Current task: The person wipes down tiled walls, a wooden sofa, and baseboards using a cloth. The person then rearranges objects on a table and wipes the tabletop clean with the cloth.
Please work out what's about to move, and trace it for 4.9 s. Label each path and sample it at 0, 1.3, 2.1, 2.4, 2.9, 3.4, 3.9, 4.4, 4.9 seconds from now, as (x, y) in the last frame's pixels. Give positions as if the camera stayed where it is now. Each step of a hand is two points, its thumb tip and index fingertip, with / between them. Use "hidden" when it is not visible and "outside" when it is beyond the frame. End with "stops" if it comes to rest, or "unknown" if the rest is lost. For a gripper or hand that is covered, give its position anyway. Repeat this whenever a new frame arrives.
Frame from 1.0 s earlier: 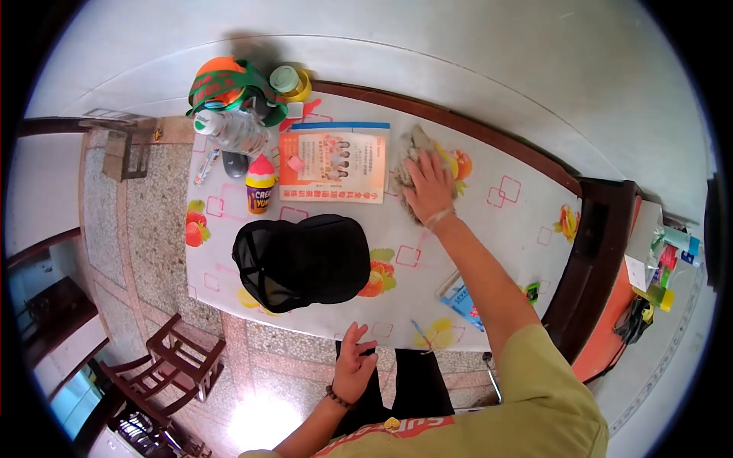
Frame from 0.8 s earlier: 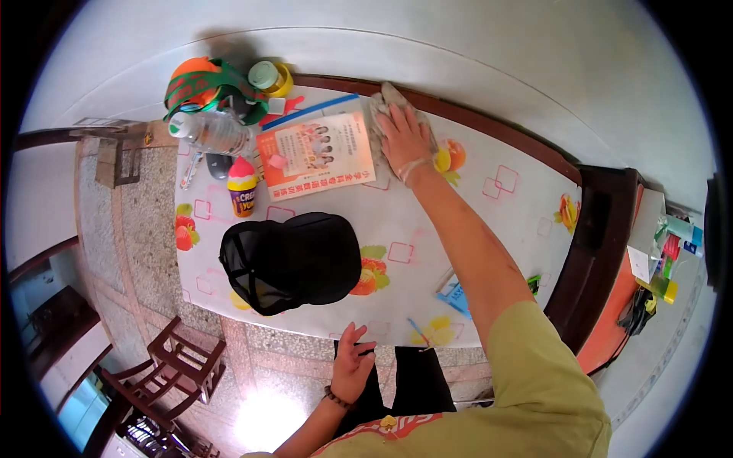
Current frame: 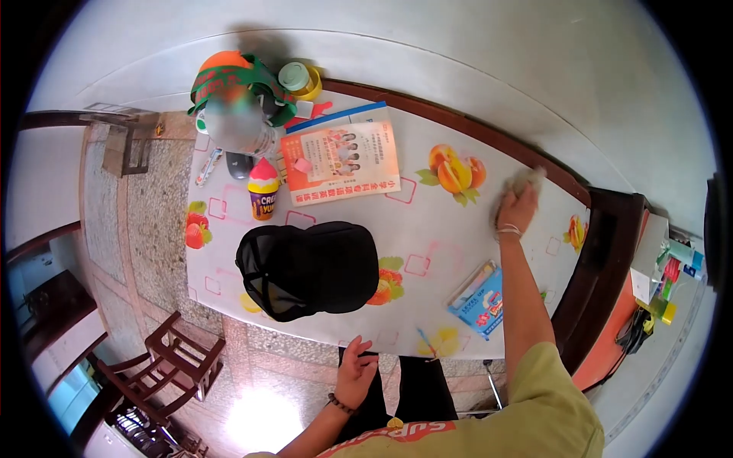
grey-beige cleaning cloth: (518, 195) (584, 219) (448, 223) (537, 239) (577, 232) (562, 275) stops
blue book in plastic sleeve: (481, 300) (481, 300) (481, 300) (481, 300) (499, 319) (498, 321) (479, 270) (418, 137) (418, 137)
small green and black toy: (537, 302) (537, 302) (537, 302) (537, 302) (537, 302) (537, 302) (537, 302) (537, 302) (535, 278)
left hand: (374, 366)/(361, 339) (440, 355)/(442, 338) (445, 366)/(448, 352) (462, 358)/(463, 341) (506, 335)/(520, 310) (503, 311)/(517, 295) (473, 283)/(473, 269) (450, 233)/(455, 207) (538, 319)/(545, 311)
right hand: (513, 194)/(527, 184) (586, 229)/(590, 217) (450, 244)/(441, 233) (532, 264)/(535, 249) (571, 245)/(581, 231) (555, 290)/(567, 274) stops

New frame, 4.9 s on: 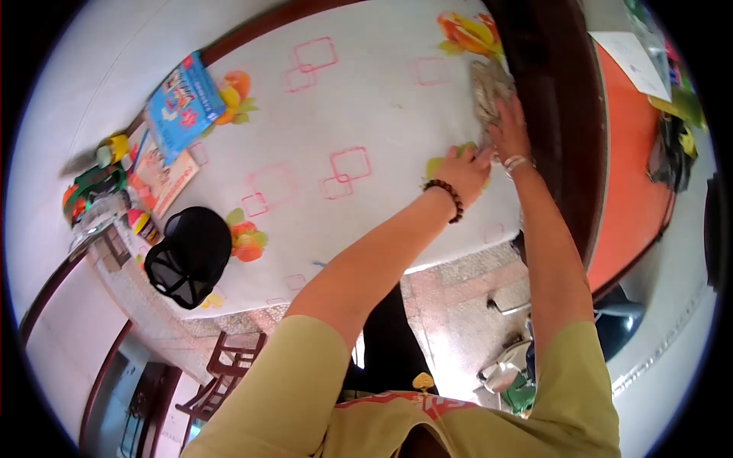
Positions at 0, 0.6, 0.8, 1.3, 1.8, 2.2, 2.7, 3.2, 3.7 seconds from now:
grey-beige cleaning cloth: (490, 94) (493, 101) (491, 103) (323, 132) (290, 226) (499, 153) (472, 220) (284, 273) (493, 222)
small green and black toy: (407, 132) (275, 96) (212, 145) (167, 188) stops
left hand: (477, 184)/(485, 168) (273, 109)/(277, 89) (233, 148)/(218, 123) (269, 315)/(258, 298) (265, 300)/(251, 280) (284, 301)/(271, 280) (267, 311)/(253, 294) (251, 320)/(236, 303) (276, 316)/(262, 298)
right hand: (495, 127)/(498, 99) (496, 124)/(499, 96) (493, 125)/(498, 96) (325, 168)/(314, 140) (304, 246)/(288, 238) (493, 177)/(489, 154) (455, 231)/(467, 209) (303, 291)/(288, 281) (482, 246)/(490, 220)

